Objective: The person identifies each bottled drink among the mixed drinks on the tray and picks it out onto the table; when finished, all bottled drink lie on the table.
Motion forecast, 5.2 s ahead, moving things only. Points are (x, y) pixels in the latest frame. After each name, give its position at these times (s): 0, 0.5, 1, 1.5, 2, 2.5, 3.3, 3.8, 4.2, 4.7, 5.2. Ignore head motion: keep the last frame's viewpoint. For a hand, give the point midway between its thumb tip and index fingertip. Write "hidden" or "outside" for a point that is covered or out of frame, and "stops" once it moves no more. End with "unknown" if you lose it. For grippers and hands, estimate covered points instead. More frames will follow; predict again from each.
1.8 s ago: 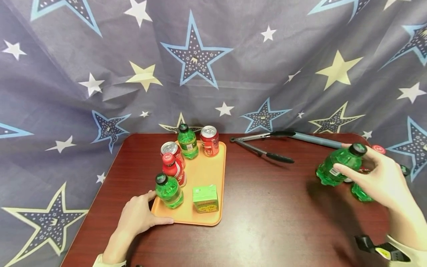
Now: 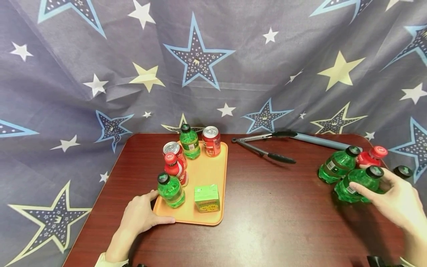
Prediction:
right hand: (351, 177) (348, 177) (344, 176) (351, 173) (355, 171) (363, 146) (259, 120) (204, 135) (179, 147) (168, 160) (167, 163)

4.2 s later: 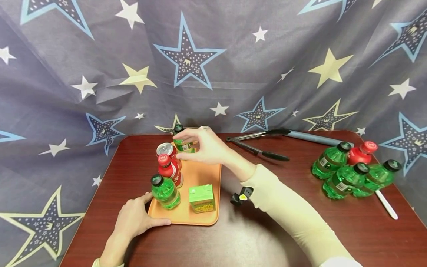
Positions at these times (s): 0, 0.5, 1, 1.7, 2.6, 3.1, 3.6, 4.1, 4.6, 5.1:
red bottle with red cap: (169, 171) (169, 171) (170, 171) (177, 170) (211, 146) (245, 139) (273, 137) (299, 139) (311, 145) (308, 153)
right hand: (172, 148) (161, 161) (160, 165) (164, 164) (203, 135) (238, 127) (268, 125) (297, 128) (308, 134) (304, 141)

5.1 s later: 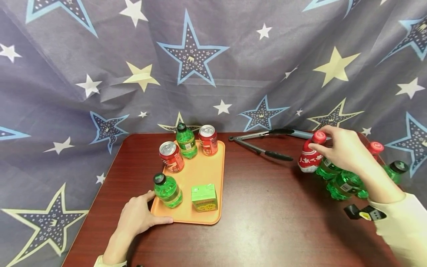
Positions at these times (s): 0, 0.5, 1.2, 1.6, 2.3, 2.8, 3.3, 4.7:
right hand: (308, 141) (305, 145) (305, 147) (306, 147) (306, 145) (290, 115) (249, 105) (175, 127)

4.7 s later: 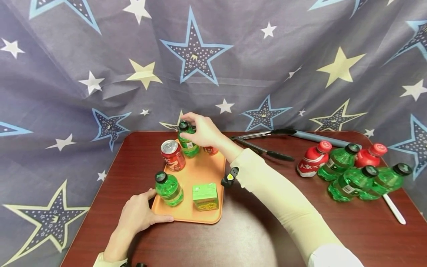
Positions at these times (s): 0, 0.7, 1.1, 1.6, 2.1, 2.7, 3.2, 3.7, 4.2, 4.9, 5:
green soda bottle with black cap: (188, 141) (188, 141) (187, 140) (188, 130) (205, 108) (272, 99) (310, 112) (334, 131) (340, 154) (330, 174) (328, 175)
right hand: (177, 126) (178, 128) (178, 128) (182, 117) (200, 89) (271, 77) (315, 91) (345, 110) (348, 131) (335, 157) (333, 159)

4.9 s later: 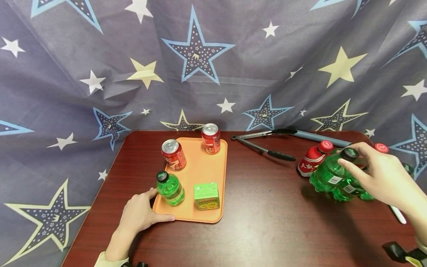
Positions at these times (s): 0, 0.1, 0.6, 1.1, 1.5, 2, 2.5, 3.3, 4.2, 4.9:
green soda bottle with black cap: (332, 173) (330, 174) (327, 179) (328, 181) (324, 182) (331, 182) stops
right hand: (337, 156) (335, 158) (329, 164) (327, 166) (324, 168) (312, 154) (268, 134) (164, 168) (154, 178) (157, 184)

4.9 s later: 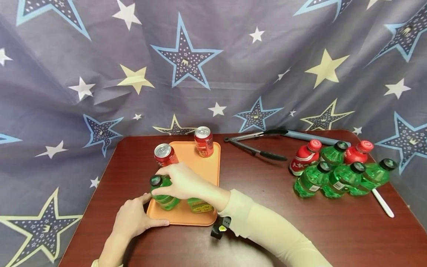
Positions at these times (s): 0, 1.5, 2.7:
green soda bottle with black cap: (165, 193) (227, 142) (274, 154)
right hand: (150, 189) (220, 131) (271, 138)

